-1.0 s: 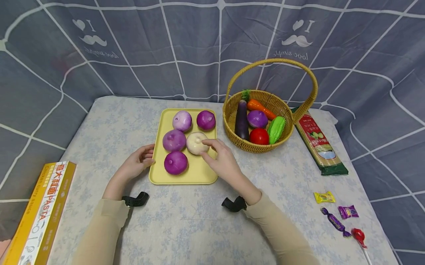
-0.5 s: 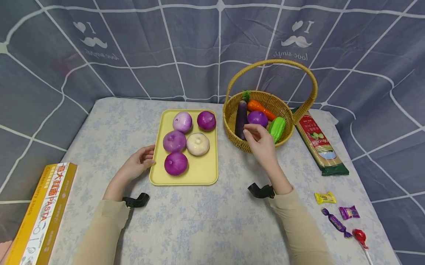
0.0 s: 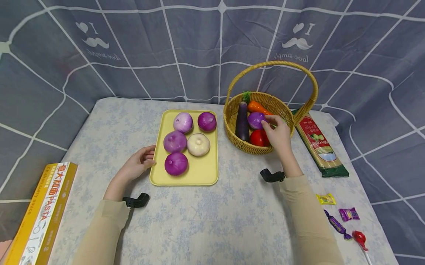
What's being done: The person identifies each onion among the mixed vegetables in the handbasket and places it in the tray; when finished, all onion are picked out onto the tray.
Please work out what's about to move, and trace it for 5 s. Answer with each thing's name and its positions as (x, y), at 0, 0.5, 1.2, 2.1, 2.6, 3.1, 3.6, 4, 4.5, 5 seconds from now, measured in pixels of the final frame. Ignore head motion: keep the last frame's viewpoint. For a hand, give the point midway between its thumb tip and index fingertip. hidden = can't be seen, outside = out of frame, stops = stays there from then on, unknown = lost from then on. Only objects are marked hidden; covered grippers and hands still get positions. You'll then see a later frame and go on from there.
purple onion: (257, 121) (257, 120) (257, 120) (258, 116) (254, 117) (231, 136) (212, 156) (206, 165) (203, 165) hidden
right hand: (262, 119) (258, 116) (256, 119) (258, 116) (255, 119) (232, 138) (212, 158) (206, 167) (202, 167) unknown

